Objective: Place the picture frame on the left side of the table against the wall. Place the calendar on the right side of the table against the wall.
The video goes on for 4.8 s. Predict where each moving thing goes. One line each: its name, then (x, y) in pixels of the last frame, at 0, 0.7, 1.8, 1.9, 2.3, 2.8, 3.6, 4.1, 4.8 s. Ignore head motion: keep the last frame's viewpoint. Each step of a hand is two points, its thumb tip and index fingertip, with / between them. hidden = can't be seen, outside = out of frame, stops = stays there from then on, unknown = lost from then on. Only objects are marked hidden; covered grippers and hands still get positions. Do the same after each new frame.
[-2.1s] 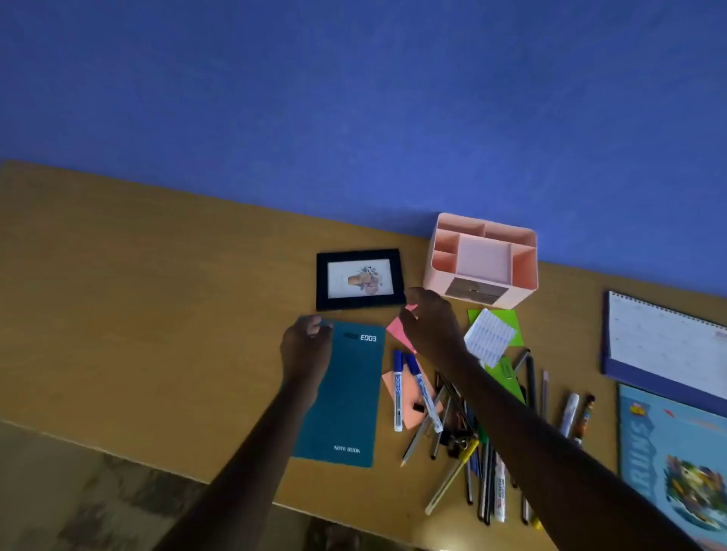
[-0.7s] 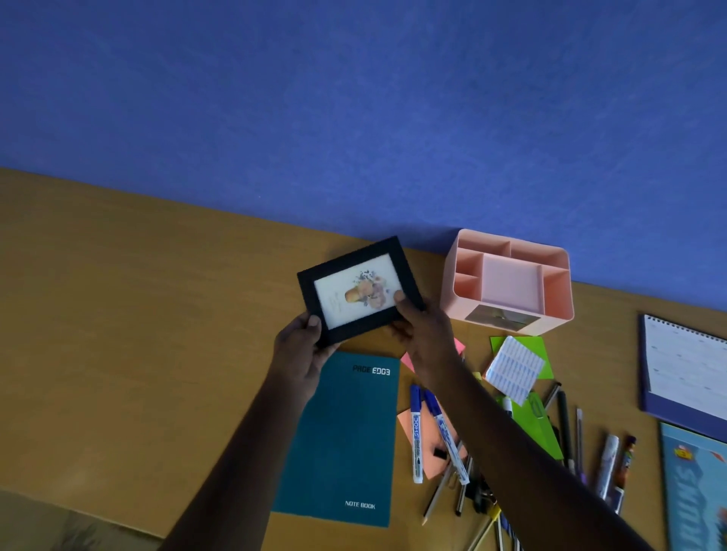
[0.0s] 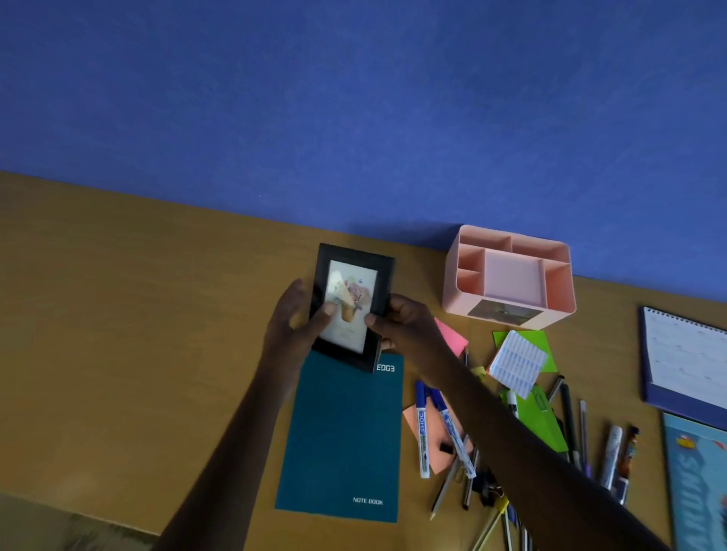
black picture frame: (350, 306) (331, 314) (327, 278) (326, 271) (327, 263) (298, 251) (288, 249) stops
left hand: (336, 308)/(305, 283) (348, 327)/(320, 291) (292, 293)/(281, 267) (291, 288)/(281, 258) (293, 285)/(288, 254) (272, 283)/(259, 259) (266, 308)/(243, 291) (299, 397)/(285, 377) (606, 497)/(610, 483)
right hand: (368, 320)/(365, 305) (341, 319)/(338, 308) (374, 273)/(365, 276) (372, 264)/(364, 270) (361, 258)/(346, 250) (336, 218)/(314, 230) (349, 229)/(330, 240) (381, 389)/(380, 375) (661, 523)/(656, 512)

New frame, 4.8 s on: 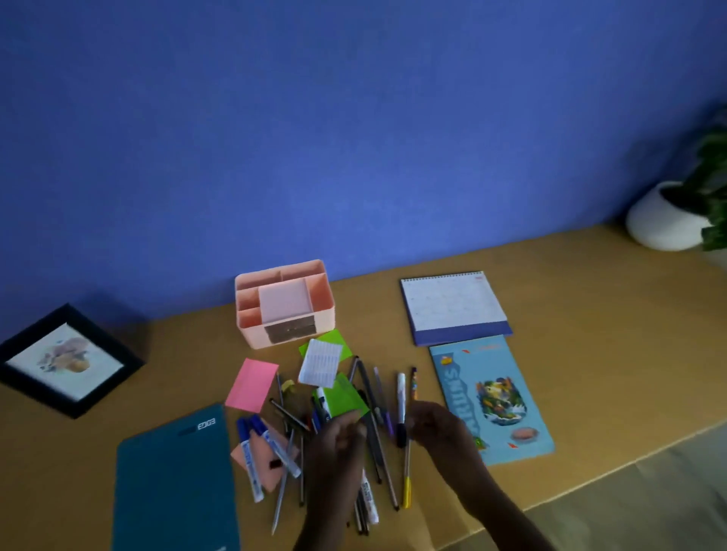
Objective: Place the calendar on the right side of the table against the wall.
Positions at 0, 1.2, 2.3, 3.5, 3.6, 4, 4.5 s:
spiral desk calendar: (454, 307) (443, 309) (445, 288) (441, 257) stops
left hand: (365, 428)/(365, 416) (418, 317)/(417, 328) (411, 292)/(411, 280) (411, 283)/(407, 266) (412, 286)/(401, 265) (414, 293)/(392, 266) (409, 297)/(386, 271)
right hand: (407, 425)/(410, 419) (500, 314)/(495, 315) (483, 304)/(487, 282) (461, 283)/(474, 265) (462, 283)/(473, 266) (471, 278)/(478, 269) (474, 287)/(487, 272)

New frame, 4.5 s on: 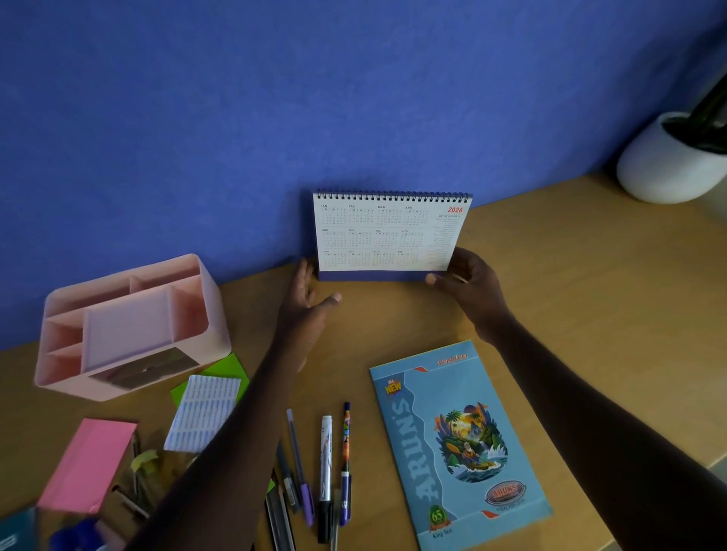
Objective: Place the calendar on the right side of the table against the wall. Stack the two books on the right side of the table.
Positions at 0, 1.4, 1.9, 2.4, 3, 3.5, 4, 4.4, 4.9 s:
teal notebook: (16, 532) outside outside outside outside outside (427, 465) (445, 438) (464, 415)
light blue illustrated book: (459, 444) (459, 444) (459, 444) (459, 444) (459, 444) (459, 444) (459, 444) (482, 444) (510, 443)
left hand: (337, 296)/(305, 260) outside outside outside outside outside (381, 541)/(386, 512) (404, 494)/(404, 460) (434, 466)/(427, 432)
right hand: (427, 275)/(445, 251) outside outside outside outside outside (504, 496)/(496, 463) (512, 462)/(513, 433) (531, 429)/(530, 397)

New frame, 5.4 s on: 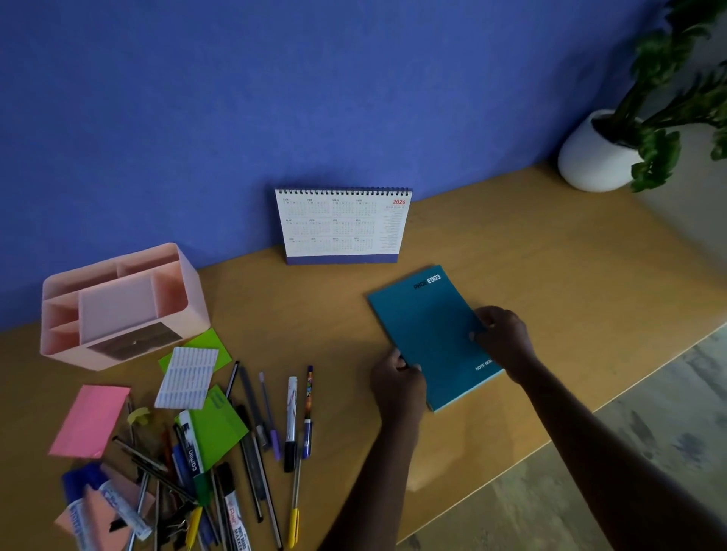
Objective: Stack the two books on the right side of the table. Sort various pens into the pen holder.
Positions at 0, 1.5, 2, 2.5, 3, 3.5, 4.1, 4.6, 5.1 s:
teal notebook: (435, 336) (400, 363) (380, 336) (375, 337) (374, 337) (379, 337) (388, 339) (379, 343) (379, 343)
light blue illustrated book: (466, 392) (466, 322) (453, 348) (431, 349) (426, 348) (431, 342) (436, 336) (427, 324) (427, 324)
green-capped marker: (193, 454) (193, 454) (193, 454) (193, 454) (193, 454) (193, 454) (193, 454) (193, 454) (183, 432)
left hand: (417, 364)/(404, 349) (389, 372)/(382, 363) (403, 337)/(400, 345) (407, 411)/(377, 352) (404, 418)/(383, 366) (409, 409)/(397, 373) (415, 412)/(404, 373) (308, 433)/(304, 415) (105, 487)/(115, 471)
right hand: (475, 337)/(473, 322) (497, 343)/(488, 335) (493, 351)/(483, 344) (465, 357)/(467, 338) (460, 364)/(466, 342) (477, 402)/(473, 336) (488, 401)/(479, 341) (319, 422)/(307, 394) (171, 451)/(185, 439)

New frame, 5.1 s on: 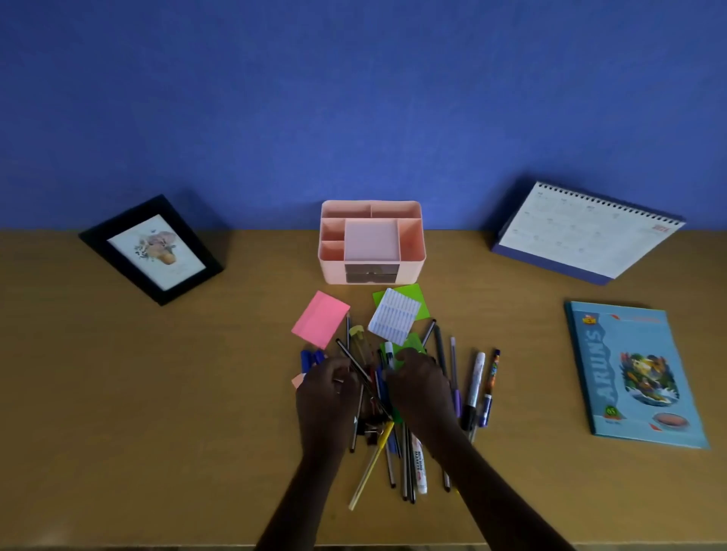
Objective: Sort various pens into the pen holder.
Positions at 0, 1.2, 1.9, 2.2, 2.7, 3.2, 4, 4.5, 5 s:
green-capped marker: (390, 359) (339, 217) (322, 199) (321, 200) (316, 196) stops
blue-capped marker: (306, 361) (306, 361) (303, 396) (302, 396) (296, 394) (322, 324) (324, 180) (320, 195) (319, 200)
blue-capped marker: (319, 357) (319, 357) (319, 357) (319, 357) (319, 357) (319, 357) (324, 389) (299, 310) (304, 223)
left hand: (348, 374)/(351, 365) (311, 291)/(306, 274) (315, 349)/(301, 347) (309, 353)/(301, 349) (310, 362)/(303, 351) (308, 300)/(301, 296) (327, 360)/(315, 365) (302, 295)/(295, 286) (300, 210)/(297, 200)
right hand: (386, 369)/(394, 365) (351, 206)/(350, 201) (321, 208)/(326, 199) (324, 200)/(331, 199) (324, 293)/(319, 293) (316, 313)/(314, 287) (332, 173)/(338, 164) (331, 196)/(337, 191) (347, 189)/(346, 187)

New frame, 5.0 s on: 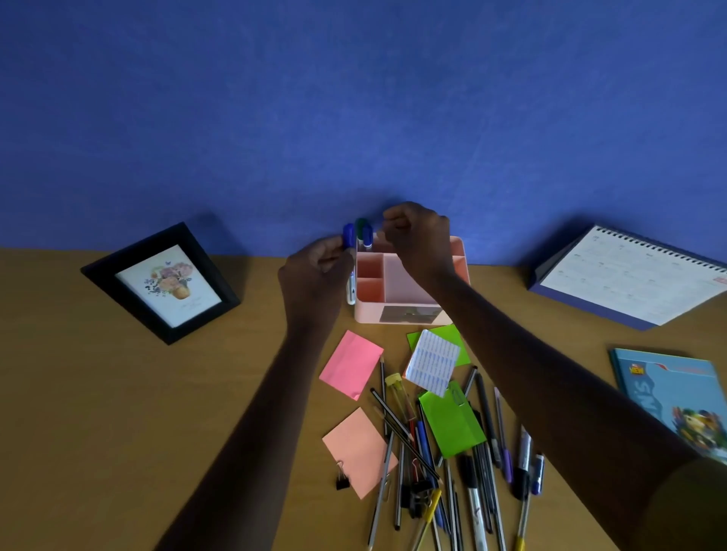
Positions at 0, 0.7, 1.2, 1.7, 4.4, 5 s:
blue-capped marker: (351, 264) (385, 214) (379, 233) (372, 234) stops
black-capped marker: (523, 461) (523, 461) (523, 461) (523, 461) (389, 232) (373, 230)
left hand: (348, 249)/(343, 237) (356, 223)/(357, 213) (343, 323)/(343, 311) (406, 395)/(409, 385) unknown
right hand: (392, 223)/(390, 220) (389, 201)/(393, 196) (384, 228)/(386, 231) (397, 234)/(406, 249) (384, 234)/(392, 221) (396, 240)/(402, 234)

